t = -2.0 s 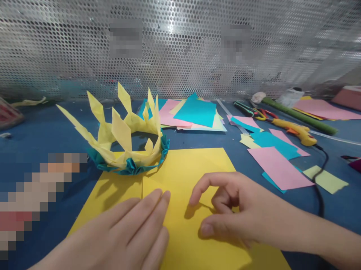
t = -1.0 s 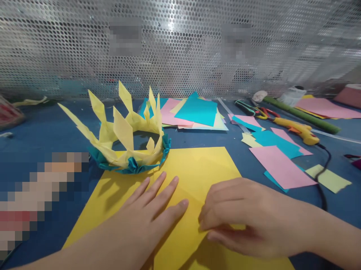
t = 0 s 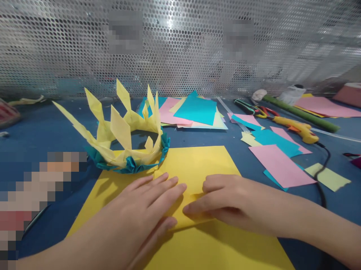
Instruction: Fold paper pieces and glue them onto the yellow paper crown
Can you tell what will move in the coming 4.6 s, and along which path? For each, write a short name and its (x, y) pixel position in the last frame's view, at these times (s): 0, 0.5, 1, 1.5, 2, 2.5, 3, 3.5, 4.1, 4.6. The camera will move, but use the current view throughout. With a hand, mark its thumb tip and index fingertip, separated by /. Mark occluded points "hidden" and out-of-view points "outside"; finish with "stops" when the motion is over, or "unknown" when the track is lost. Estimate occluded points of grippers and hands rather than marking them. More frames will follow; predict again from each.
left hand: (169, 210)/(184, 191) (176, 220)/(184, 195) (172, 213)/(194, 183) (167, 220)/(191, 193) (168, 221)/(195, 193) (166, 224)/(195, 202) (166, 223)/(196, 202) (160, 220)/(195, 202) (162, 231)/(198, 218) (163, 243)/(199, 219)
right hand: (205, 206)/(183, 214) (198, 210)/(180, 214) (201, 211)/(174, 229) (198, 218)/(176, 229) (200, 208)/(187, 217) (211, 224)/(197, 212) (215, 215)/(183, 190) (211, 212)/(192, 205) (212, 212)/(201, 212) (211, 213)/(205, 209)

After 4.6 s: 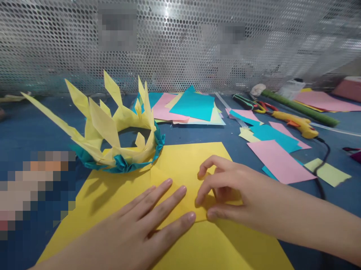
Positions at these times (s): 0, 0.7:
left hand: (157, 244)/(194, 220) (167, 241)/(197, 223)
right hand: (207, 213)/(201, 209) (203, 212)/(198, 200)

